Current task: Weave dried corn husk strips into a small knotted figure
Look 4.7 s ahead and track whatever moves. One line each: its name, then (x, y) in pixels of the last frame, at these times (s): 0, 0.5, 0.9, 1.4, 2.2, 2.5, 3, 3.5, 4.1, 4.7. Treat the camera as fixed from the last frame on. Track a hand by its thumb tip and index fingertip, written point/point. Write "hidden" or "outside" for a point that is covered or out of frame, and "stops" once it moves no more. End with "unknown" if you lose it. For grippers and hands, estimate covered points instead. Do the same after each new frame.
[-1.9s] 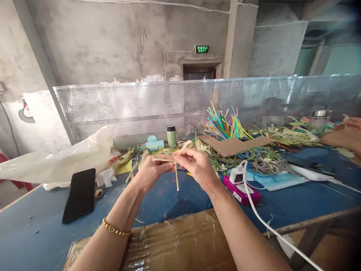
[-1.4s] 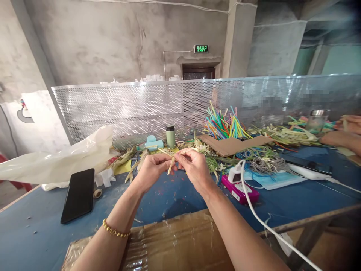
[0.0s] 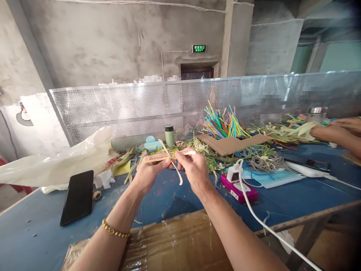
left hand: (173, 160)/(173, 168) (173, 164)/(172, 171) (176, 167)/(177, 174) (175, 166)/(175, 176) (175, 166)/(173, 178) (173, 163)/(174, 166) (173, 158)/(175, 157) (174, 156)/(177, 153) (171, 163)/(174, 166) (178, 167)/(179, 167)
right hand: (175, 152)/(178, 158) (176, 150)/(175, 155) (171, 156)/(175, 162) (172, 156)/(179, 165) (173, 154)/(178, 162) (173, 153)/(177, 161) (174, 151)/(177, 157) (172, 152)/(176, 155) (175, 154)/(180, 160) (174, 158)/(180, 164)

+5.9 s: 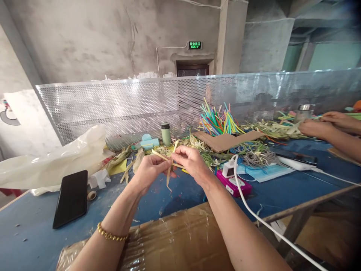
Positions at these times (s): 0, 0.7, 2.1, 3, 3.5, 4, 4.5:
pale woven corn husk strips: (170, 162) (171, 166) (167, 164) (165, 166) (166, 167) (167, 169) (166, 165)
left hand: (176, 161)/(176, 167) (176, 166)/(174, 171) (171, 162)/(169, 167) stops

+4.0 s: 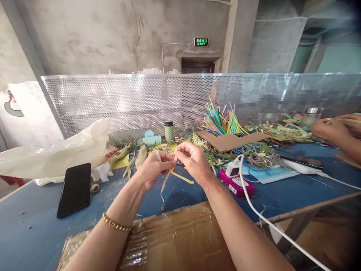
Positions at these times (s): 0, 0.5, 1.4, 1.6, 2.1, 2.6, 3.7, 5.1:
pale woven corn husk strips: (171, 166) (171, 162) (174, 163) (174, 163) (172, 161) (169, 153) (165, 149) (170, 152)
left hand: (181, 165)/(174, 164) (179, 160)/(172, 164) (180, 163)/(176, 162) (180, 163)/(176, 162) (175, 163)/(173, 161) (174, 155)/(172, 155) (170, 149)/(168, 151) (175, 155)/(175, 154)
right hand: (175, 152)/(177, 154) (172, 154)/(177, 157) (178, 152)/(180, 153) (178, 151)/(180, 152) (177, 149)/(179, 152) (173, 154)/(173, 159) (168, 156)/(166, 160) (179, 147)/(177, 151)

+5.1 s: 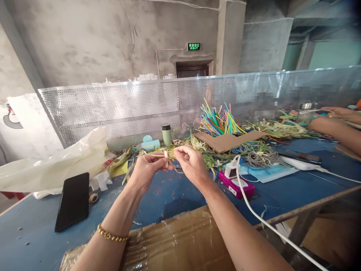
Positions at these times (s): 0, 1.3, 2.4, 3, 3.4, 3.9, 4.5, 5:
pale woven corn husk strips: (167, 157) (168, 156) (169, 155) (168, 157) (169, 159) (169, 162) (158, 154) (163, 155)
left hand: (172, 160)/(172, 158) (173, 158)/(171, 157) (169, 159)/(171, 155) (172, 158)/(174, 160) (173, 158)/(173, 169) (174, 163)/(172, 169) (161, 154)/(158, 153) (165, 156)/(162, 156)
right hand: (176, 151)/(174, 155) (167, 155)/(172, 160) (169, 152)/(174, 161) (169, 156)/(174, 162) (168, 159)/(175, 164) (168, 159)/(173, 166) (162, 160)/(162, 162) (165, 158)/(164, 164)

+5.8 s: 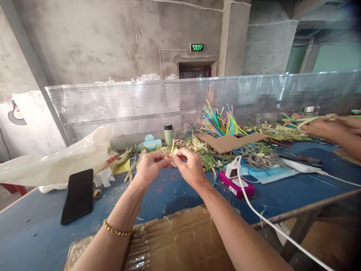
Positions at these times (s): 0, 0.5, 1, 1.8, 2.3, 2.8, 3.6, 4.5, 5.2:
left hand: (173, 161)/(172, 160) (175, 160)/(173, 161) (167, 158)/(165, 159) (168, 161)/(167, 162) (170, 168)/(172, 169) (176, 164)/(173, 163) (168, 157)/(166, 159) (174, 159)/(172, 160) (174, 160)/(168, 159)
right hand: (174, 156)/(176, 161) (173, 156)/(178, 161) (171, 160)/(175, 167) (169, 160)/(169, 163) (170, 159)/(172, 161) (173, 157)/(175, 161) (179, 153)/(174, 153) (172, 156)/(178, 164) (175, 161)/(177, 165)

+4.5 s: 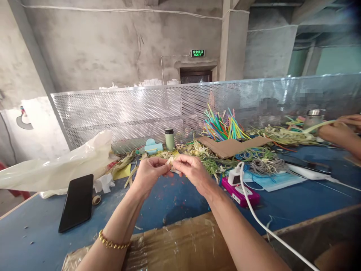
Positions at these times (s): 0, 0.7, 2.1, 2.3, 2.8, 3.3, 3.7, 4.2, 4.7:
pale woven corn husk strips: (170, 163) (172, 163) (176, 172) (172, 164) (171, 163) (171, 163) (174, 166) stops
left hand: (174, 165)/(171, 166) (174, 167)/(168, 166) (180, 174)/(180, 175) (174, 168)/(174, 168) (173, 169)/(175, 168) (174, 168)/(173, 171) (180, 175)/(179, 174) (175, 177)/(180, 179) (176, 169)/(174, 168)
right hand: (172, 163)/(177, 171) (174, 167)/(177, 171) (176, 154)/(176, 160) (173, 157)/(177, 166) (173, 159)/(178, 166) (176, 156)/(179, 163) (173, 161)/(178, 166) (175, 159)/(179, 165) (177, 159)/(179, 163)

